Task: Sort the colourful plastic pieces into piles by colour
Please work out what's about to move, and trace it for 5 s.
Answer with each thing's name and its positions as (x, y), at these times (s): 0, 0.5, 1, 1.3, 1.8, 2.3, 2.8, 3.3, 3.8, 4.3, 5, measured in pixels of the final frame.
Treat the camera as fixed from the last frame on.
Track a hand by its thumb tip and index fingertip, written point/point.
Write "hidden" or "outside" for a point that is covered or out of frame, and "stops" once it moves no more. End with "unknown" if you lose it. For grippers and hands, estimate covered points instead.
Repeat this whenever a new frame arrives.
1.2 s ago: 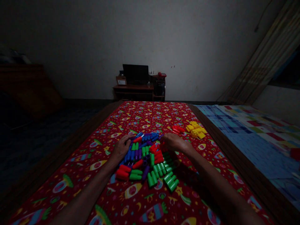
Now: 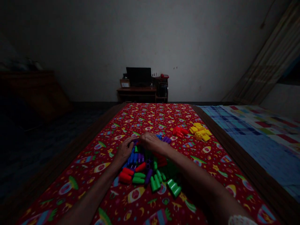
red plastic piece: (140, 141) (180, 122) hidden hidden hidden hidden hidden hidden hidden hidden hidden
red plastic piece: (156, 152) (156, 152) (156, 152) (156, 152) (158, 144) (183, 126) hidden hidden hidden hidden hidden
red plastic piece: (162, 161) (162, 161) (162, 161) (162, 161) (162, 161) (162, 161) (162, 161) (163, 159) (175, 136) (183, 131) hidden
red plastic piece: (141, 167) (141, 167) (141, 167) (141, 167) (141, 167) (141, 167) (141, 167) (141, 167) (141, 167) (141, 167) (142, 160)
right hand: (141, 144)/(140, 144) (177, 120)/(178, 118) (179, 120)/(179, 124) (157, 140)/(156, 141) (161, 143)/(157, 145) (182, 125)/(181, 128) (183, 122)/(180, 123) (160, 163)/(157, 156) (176, 140)/(175, 141) (182, 132)/(180, 132) (146, 161)/(145, 161)

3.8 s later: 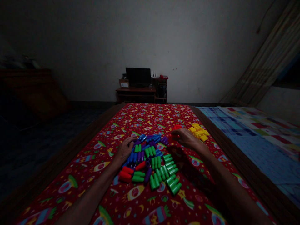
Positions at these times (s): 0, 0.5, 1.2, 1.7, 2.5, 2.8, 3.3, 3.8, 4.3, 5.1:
red plastic piece: (174, 136) (181, 131) hidden hidden hidden hidden hidden hidden hidden hidden
red plastic piece: (140, 166) (140, 166) (141, 159) (186, 131) hidden hidden hidden hidden hidden hidden
red plastic piece: (126, 174) (126, 174) (126, 174) (126, 174) (126, 174) (124, 175) (148, 136) (174, 125) hidden hidden
purple plastic piece: (165, 141) (165, 141) (165, 141) (165, 141) (165, 141) (165, 141) (165, 141) (165, 141) (165, 143) (166, 149)
left hand: (133, 142)/(138, 140) (133, 142)/(138, 140) (133, 143)/(138, 140) (133, 142)/(138, 140) (133, 142)/(138, 140) (133, 142)/(138, 140) (133, 142)/(138, 140) (133, 143)/(138, 140) (133, 142)/(138, 139) (139, 145)/(146, 148)
right hand: (175, 139)/(173, 140) (181, 131)/(178, 132) (145, 160)/(145, 160) (186, 130)/(186, 132) (181, 131)/(179, 134) (129, 181)/(129, 176) (153, 136)/(152, 138) (175, 124)/(173, 125) (154, 135)/(153, 137) (165, 153)/(159, 143)

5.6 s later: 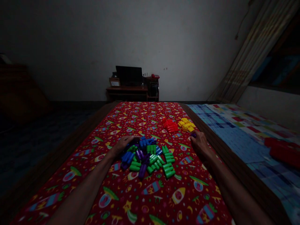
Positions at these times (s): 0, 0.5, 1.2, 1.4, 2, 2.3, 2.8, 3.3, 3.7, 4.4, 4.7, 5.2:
purple plastic piece: hidden hidden (162, 137) (176, 130) (194, 133) (195, 136) (195, 136) (195, 136) (195, 136) hidden hidden hidden
purple plastic piece: hidden hidden hidden hidden hidden hidden (146, 146) (161, 136) (158, 137) (197, 137) stops
purple plastic piece: hidden hidden hidden hidden hidden hidden hidden hidden hidden (141, 142) (133, 143) (135, 138)
left hand: (135, 137)/(140, 139) (135, 137)/(140, 139) (135, 137)/(140, 139) (135, 137)/(140, 139) (135, 137)/(139, 140) (135, 137)/(140, 139) (135, 137)/(138, 143) (135, 137)/(137, 144) (146, 140)/(147, 138) (146, 142)/(146, 142) (132, 145)/(134, 142) (136, 140)/(136, 139)
right hand: (191, 137)/(190, 135) (160, 144)/(158, 140) (160, 142)/(155, 135) (174, 135)/(171, 130) (190, 132)/(188, 129) (154, 139)/(150, 140) (146, 148)/(144, 149) (162, 136)/(161, 136) (155, 142)/(155, 140) (201, 137)/(199, 137) (202, 134)/(200, 135) (174, 139)/(172, 142)

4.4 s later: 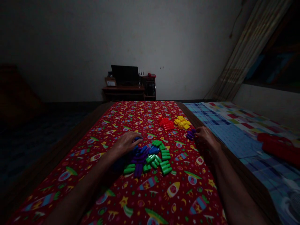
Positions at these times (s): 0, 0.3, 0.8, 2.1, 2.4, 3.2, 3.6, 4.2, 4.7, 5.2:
purple plastic piece: (137, 140) (129, 141) (130, 137) hidden (189, 134) hidden hidden hidden hidden hidden
purple plastic piece: hidden hidden hidden hidden hidden (154, 140) (147, 139) (188, 133) hidden hidden
purple plastic piece: hidden hidden hidden hidden hidden hidden hidden hidden (147, 144) (154, 146)
left hand: (142, 140)/(142, 140) (129, 143)/(130, 141) (132, 138)/(132, 138) (140, 145)/(145, 139) (147, 152)/(149, 148) (153, 146)/(153, 138) (149, 142)/(148, 142) (143, 165)/(146, 158) (153, 147)/(149, 145) (156, 148)/(155, 142)
right hand: (196, 134)/(194, 134) (196, 131)/(195, 133) (169, 136)/(168, 140) (176, 130)/(176, 132) (162, 145)/(162, 148) (157, 142)/(155, 143) (155, 144)/(152, 144) (190, 137)/(191, 137) (167, 134)/(167, 140) (157, 149)/(155, 151)

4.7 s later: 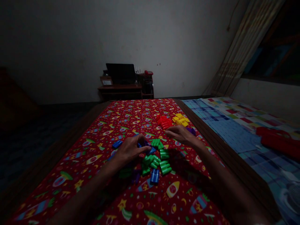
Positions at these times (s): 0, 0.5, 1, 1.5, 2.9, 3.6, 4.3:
purple plastic piece: (144, 144) (151, 146) (172, 133) (185, 131) hidden hidden hidden
purple plastic piece: hidden hidden hidden hidden (150, 146) (188, 131) hidden
left hand: (150, 147)/(146, 145) (153, 148)/(152, 141) (151, 144)/(153, 140) (143, 141)/(146, 140) (149, 143)/(148, 151) (144, 140)/(147, 142) (124, 183)/(127, 169)
right hand: (165, 133)/(165, 139) (155, 149)/(153, 151) (175, 135)/(177, 139) (188, 130)/(188, 129) (151, 149)/(146, 140) (194, 129)/(191, 128) (187, 121)/(185, 122)

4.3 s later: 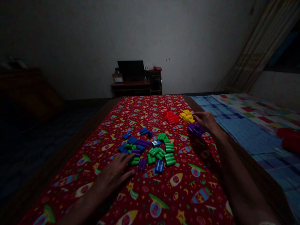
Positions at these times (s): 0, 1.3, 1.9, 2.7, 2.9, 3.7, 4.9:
purple plastic piece: (143, 144) (157, 137) (174, 124) (202, 134) hidden hidden hidden
purple plastic piece: (136, 153) hidden (148, 138) (152, 138) (159, 143) (199, 130) hidden
purple plastic piece: (142, 163) (142, 163) (142, 163) (142, 163) hidden hidden (156, 143)
left hand: (131, 169)/(134, 157) (151, 138)/(152, 140) (149, 136)/(149, 139) (152, 139)/(152, 140) (158, 144)/(158, 144) (157, 143)/(160, 145) (138, 154)/(137, 152)
right hand: (194, 117)/(191, 118) (162, 135)/(162, 137) (177, 124)/(176, 130) (208, 134)/(205, 137) (192, 136)/(187, 135) (203, 129)/(200, 131) (156, 147)/(150, 138)

